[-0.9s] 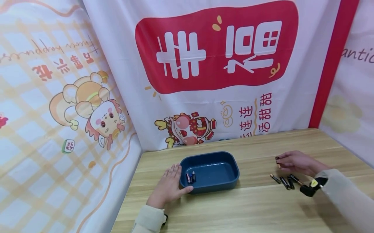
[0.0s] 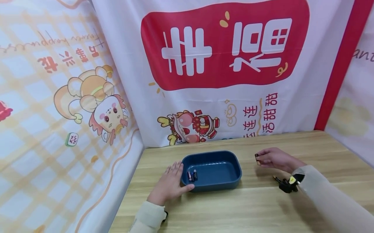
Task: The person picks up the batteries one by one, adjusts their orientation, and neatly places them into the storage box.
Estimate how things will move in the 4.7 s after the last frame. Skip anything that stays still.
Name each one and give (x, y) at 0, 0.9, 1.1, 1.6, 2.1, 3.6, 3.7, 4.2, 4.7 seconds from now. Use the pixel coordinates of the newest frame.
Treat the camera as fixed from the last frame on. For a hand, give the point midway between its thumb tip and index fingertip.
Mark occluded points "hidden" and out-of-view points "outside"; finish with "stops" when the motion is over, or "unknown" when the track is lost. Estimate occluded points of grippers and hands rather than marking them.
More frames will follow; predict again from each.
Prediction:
black and gold battery: (258, 159) (238, 157) (234, 157) (227, 158) (218, 160) (205, 171) (204, 172) (202, 175) (200, 177)
right hand: (253, 156) (234, 153) (230, 153) (223, 155) (214, 157) (201, 169) (200, 169) (197, 171) (196, 173)

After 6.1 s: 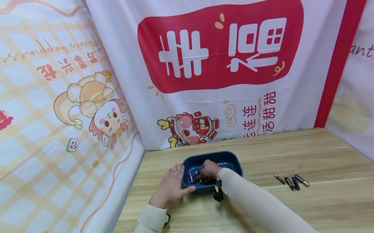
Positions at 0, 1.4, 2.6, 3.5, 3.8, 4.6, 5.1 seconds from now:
right hand: (197, 175) (206, 172) (233, 167) (261, 171) (269, 174) (288, 170) (296, 174)

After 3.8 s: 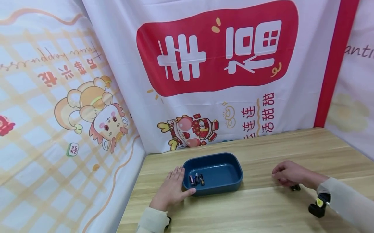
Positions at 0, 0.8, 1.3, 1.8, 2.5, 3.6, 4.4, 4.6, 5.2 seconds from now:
black and gold battery: (301, 180) (301, 180) (301, 180) (301, 180) (298, 179) (291, 170) (267, 165) (264, 163) (242, 159)
right hand: (270, 175) (289, 171) (296, 174) unknown

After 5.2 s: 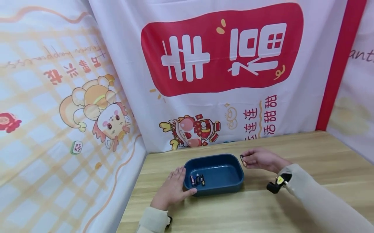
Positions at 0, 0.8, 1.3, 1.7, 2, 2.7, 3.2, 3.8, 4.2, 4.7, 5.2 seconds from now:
black and gold battery: (243, 161) (232, 160) (223, 165) (220, 170) (217, 171) (212, 175) (208, 177) (205, 177) stops
right hand: (239, 158) (228, 158) (219, 162) (216, 166) (213, 168) (207, 172) (203, 173) stops

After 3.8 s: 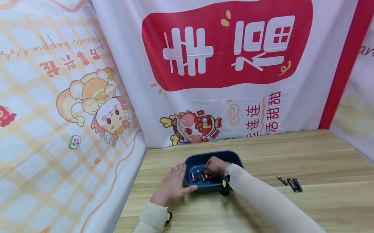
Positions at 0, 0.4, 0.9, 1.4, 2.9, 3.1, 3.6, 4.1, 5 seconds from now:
right hand: (201, 170) (201, 170) (201, 171) (202, 170) (228, 154) (234, 153) (245, 157) (259, 159) (284, 168)

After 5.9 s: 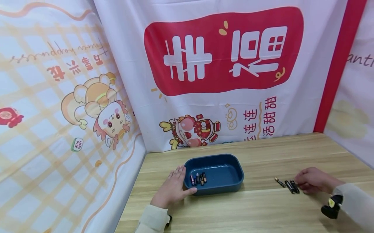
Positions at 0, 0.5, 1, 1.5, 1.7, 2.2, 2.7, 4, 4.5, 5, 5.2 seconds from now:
black battery: (295, 187) (295, 186) (295, 185) (294, 180) (291, 178) (280, 173) (271, 168) (248, 161) (240, 160) (234, 160) (231, 160)
right hand: (292, 182) (289, 183) (289, 183) (288, 178) (285, 175) (273, 169) (265, 165) (243, 157) (235, 156) (229, 156) (226, 157)

